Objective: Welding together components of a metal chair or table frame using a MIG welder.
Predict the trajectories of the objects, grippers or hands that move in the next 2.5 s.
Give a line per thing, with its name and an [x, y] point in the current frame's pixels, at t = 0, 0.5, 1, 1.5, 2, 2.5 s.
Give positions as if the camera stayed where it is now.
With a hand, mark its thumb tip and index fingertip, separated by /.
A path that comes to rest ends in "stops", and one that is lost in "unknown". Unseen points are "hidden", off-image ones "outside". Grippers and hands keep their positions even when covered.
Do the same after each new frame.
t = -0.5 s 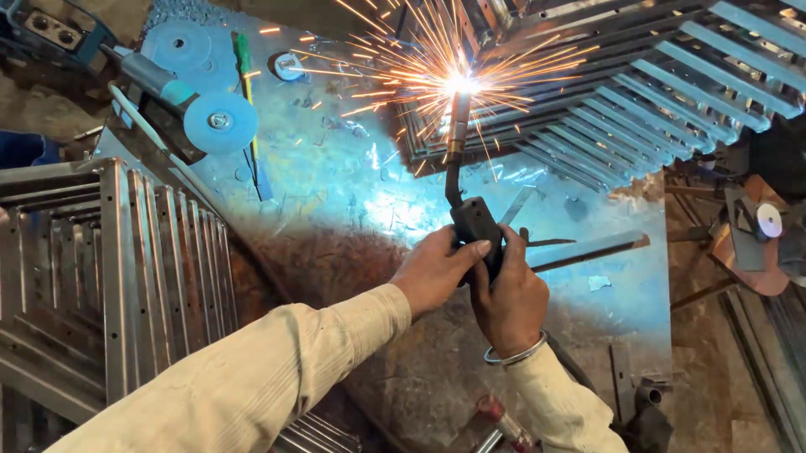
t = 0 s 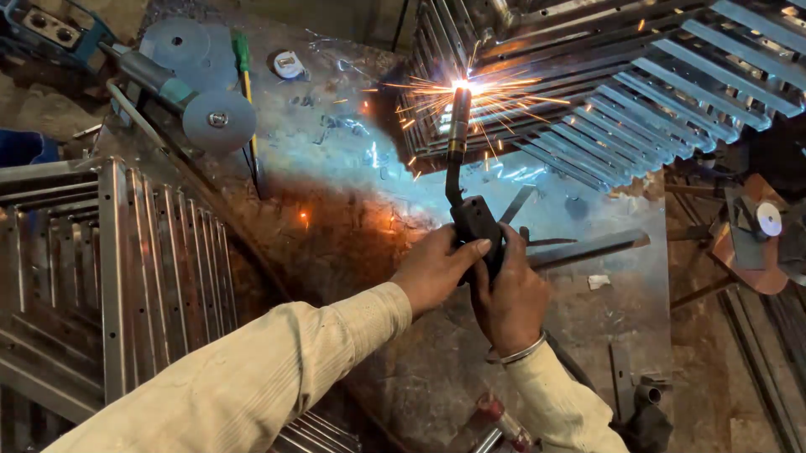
black MIG welding torch: [469, 211] [466, 226] [472, 223] [471, 232] stops
left hand: [485, 242]/[475, 244] [481, 253]/[470, 263] [485, 255]/[475, 260] [484, 264]/[472, 266] stops
right hand: [475, 253]/[503, 223] [473, 263]/[501, 233] [475, 262]/[505, 235] [475, 272]/[506, 243] stops

